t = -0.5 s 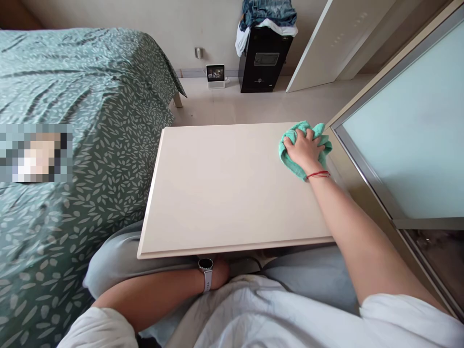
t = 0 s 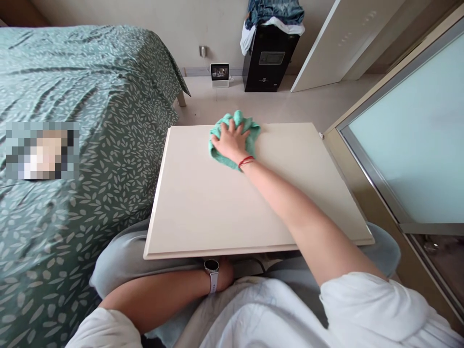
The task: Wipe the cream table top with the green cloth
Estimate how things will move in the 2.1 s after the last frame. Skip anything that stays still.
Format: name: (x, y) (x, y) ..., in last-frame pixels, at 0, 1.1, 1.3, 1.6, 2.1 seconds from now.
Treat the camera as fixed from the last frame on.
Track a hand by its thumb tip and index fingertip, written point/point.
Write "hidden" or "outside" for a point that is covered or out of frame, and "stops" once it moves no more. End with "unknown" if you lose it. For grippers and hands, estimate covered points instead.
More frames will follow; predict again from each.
green cloth: (233, 140) (256, 145) (294, 149) (320, 168) (268, 167)
right hand: (214, 137)/(220, 126) (235, 147)/(234, 133) (274, 144)/(275, 132) (304, 154)/(310, 147) (246, 162)/(252, 148)

